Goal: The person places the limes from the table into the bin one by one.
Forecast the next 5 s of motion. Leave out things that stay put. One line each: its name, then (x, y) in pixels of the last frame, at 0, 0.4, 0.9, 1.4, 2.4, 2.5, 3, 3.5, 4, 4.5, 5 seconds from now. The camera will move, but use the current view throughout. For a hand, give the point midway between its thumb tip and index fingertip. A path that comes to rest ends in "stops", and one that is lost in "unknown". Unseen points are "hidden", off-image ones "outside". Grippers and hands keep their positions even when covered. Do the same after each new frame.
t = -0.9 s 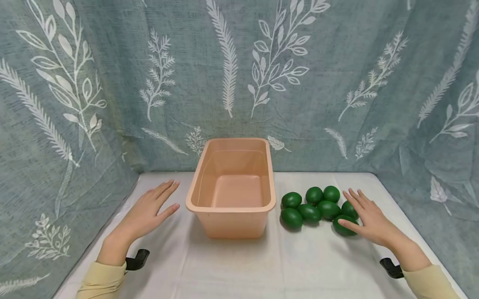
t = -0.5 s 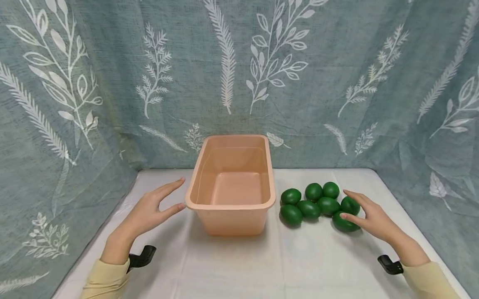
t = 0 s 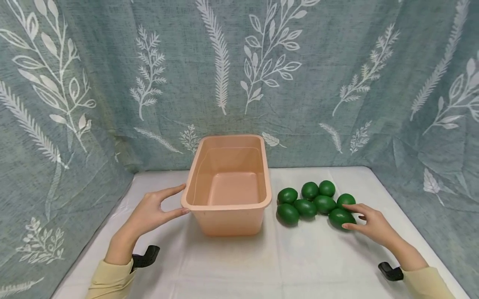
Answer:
green lime: (341, 218) (342, 219) (339, 217) (328, 202) (289, 171) (284, 169) (255, 165) (233, 165) (238, 184) (242, 203) hidden
right hand: (330, 213) (329, 216) (326, 213) (317, 200) (279, 170) (274, 168) (244, 164) (223, 163) (242, 162) (283, 170) (312, 182)

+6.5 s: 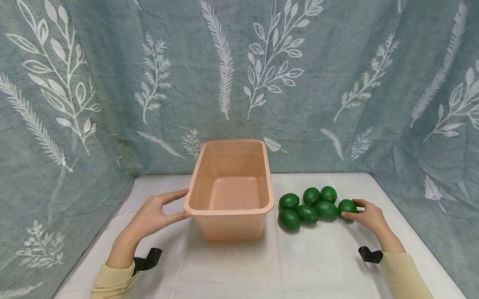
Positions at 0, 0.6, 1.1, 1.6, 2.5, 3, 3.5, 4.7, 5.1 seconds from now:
green lime: (347, 209) (346, 208) (349, 208) (346, 195) (313, 173) (293, 166) (268, 163) (234, 204) (234, 204)
right hand: (335, 204) (334, 204) (337, 203) (333, 189) (300, 170) (281, 164) (257, 160) (272, 166) (297, 178)

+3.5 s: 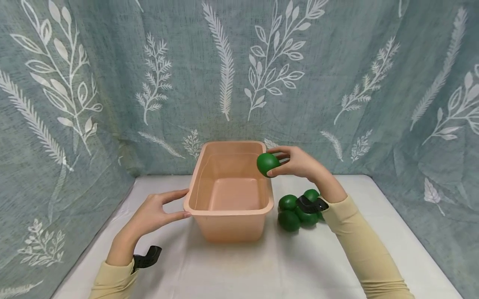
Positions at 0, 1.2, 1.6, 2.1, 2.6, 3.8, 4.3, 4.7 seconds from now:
green lime: (268, 164) (234, 205) (234, 205) hidden hidden hidden hidden hidden
green lime: (326, 211) (326, 211) (326, 211) (326, 211) (326, 211) (326, 212) (330, 206) (329, 198)
right hand: (257, 161) (272, 167) (297, 180) (313, 191) (317, 203) (315, 207) (319, 201) (317, 194)

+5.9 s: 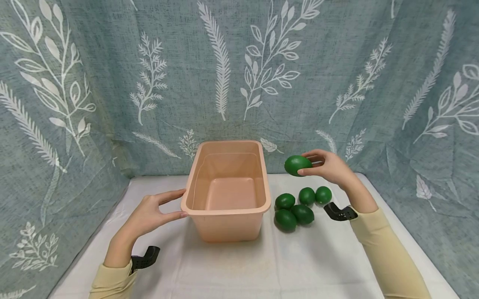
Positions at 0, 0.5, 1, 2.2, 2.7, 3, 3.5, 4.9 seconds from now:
green lime: (298, 165) (272, 159) (244, 164) (233, 205) stops
right hand: (289, 163) (262, 157) (236, 162) (286, 170) (304, 179) (311, 183) (314, 189) (317, 190)

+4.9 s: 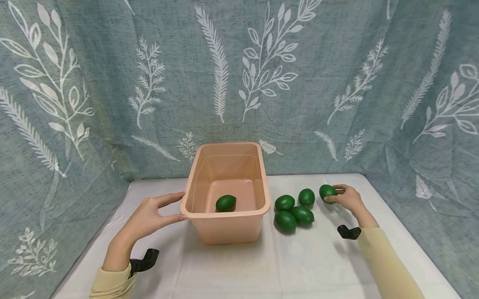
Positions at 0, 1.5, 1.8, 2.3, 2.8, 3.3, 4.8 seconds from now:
green lime: (328, 194) (276, 163) (256, 165) (242, 188) stops
right hand: (317, 191) (264, 161) (246, 162) (248, 160) (272, 173) (287, 193) (295, 206)

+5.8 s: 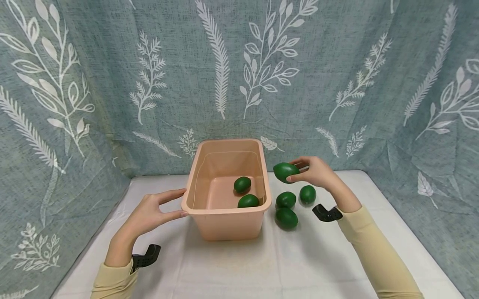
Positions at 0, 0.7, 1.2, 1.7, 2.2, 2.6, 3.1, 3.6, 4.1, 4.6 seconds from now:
green lime: (287, 173) (253, 163) (216, 181) stops
green lime: (308, 194) (308, 194) (308, 194) (308, 194) (308, 194) (308, 194) (308, 195) (309, 195) (310, 193) (306, 181)
right hand: (277, 170) (244, 161) (237, 159) (264, 163) (288, 176) (299, 185) (298, 189) (299, 190) (299, 188) (296, 177)

